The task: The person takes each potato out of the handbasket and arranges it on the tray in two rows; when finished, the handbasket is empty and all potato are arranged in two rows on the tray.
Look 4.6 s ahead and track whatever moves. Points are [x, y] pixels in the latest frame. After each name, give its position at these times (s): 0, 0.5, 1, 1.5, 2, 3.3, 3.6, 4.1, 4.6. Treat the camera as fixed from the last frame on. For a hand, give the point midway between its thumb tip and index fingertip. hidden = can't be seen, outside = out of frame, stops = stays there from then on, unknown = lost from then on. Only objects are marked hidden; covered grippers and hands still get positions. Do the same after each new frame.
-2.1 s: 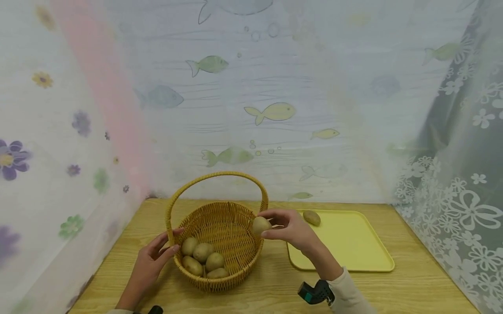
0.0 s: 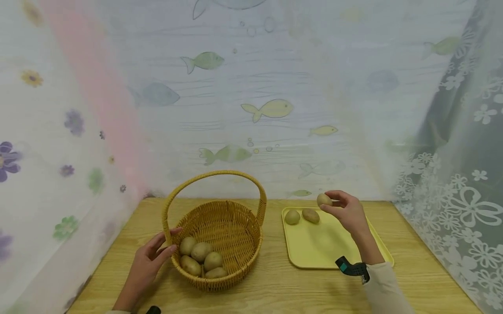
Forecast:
yellow-brown potato: [324, 201] [328, 205] [330, 212] [331, 215] stops
right hand: [320, 200] [324, 202] [326, 209] [327, 212] [325, 214] [327, 210] [326, 205] [311, 200] [293, 205]

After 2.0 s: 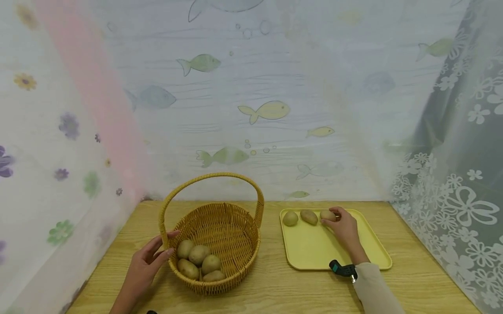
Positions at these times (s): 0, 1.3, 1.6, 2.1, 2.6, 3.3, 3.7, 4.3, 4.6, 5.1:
right hand: [323, 215] [325, 211] [324, 206] [309, 201] [290, 207] [252, 221] [230, 218] [210, 217] [202, 218] [198, 218]

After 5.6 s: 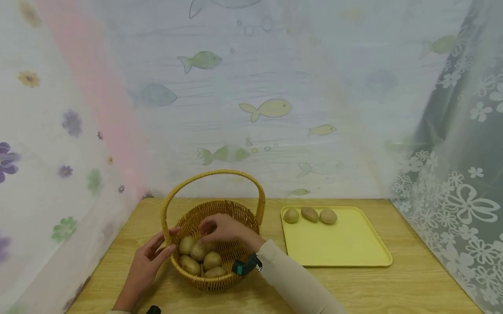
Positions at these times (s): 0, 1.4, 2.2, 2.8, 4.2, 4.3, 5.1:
yellow-brown potato: [201, 251] [202, 244] [201, 233] [203, 231] [219, 226] [220, 226] [235, 229]
right hand: [197, 236] [198, 243] [197, 228] [197, 230] [213, 226] [215, 226] [230, 228]

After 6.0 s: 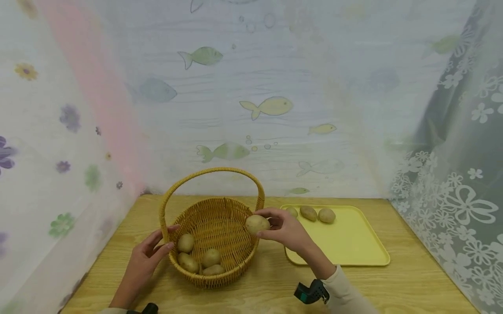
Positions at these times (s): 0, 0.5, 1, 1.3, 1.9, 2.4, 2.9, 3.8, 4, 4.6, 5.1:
yellow-brown potato: [258, 225] [274, 215] [291, 205] [297, 201] [315, 195] [327, 192] [338, 193] [347, 200] [349, 202] [349, 209] [347, 213]
right hand: [253, 224] [269, 215] [287, 204] [293, 200] [312, 193] [324, 191] [335, 191] [345, 197] [346, 199] [348, 207] [346, 211]

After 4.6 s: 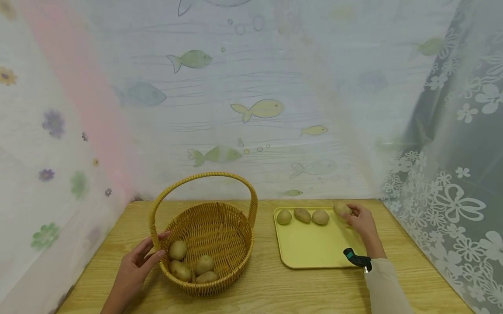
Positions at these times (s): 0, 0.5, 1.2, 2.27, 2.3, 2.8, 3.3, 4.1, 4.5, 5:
right hand: [341, 208] [339, 212] [341, 212] [325, 194] [322, 194] [296, 203] [267, 216] [227, 225] [216, 227] [207, 230]

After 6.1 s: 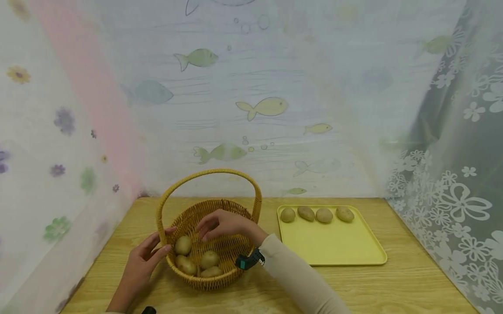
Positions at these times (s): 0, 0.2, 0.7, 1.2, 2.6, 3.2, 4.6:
yellow-brown potato: [209, 260] [209, 260] [209, 260] [207, 257] [210, 232] [220, 230] [246, 229]
right hand: [198, 236] [198, 242] [203, 256] [204, 257] [206, 232] [215, 230] [242, 229]

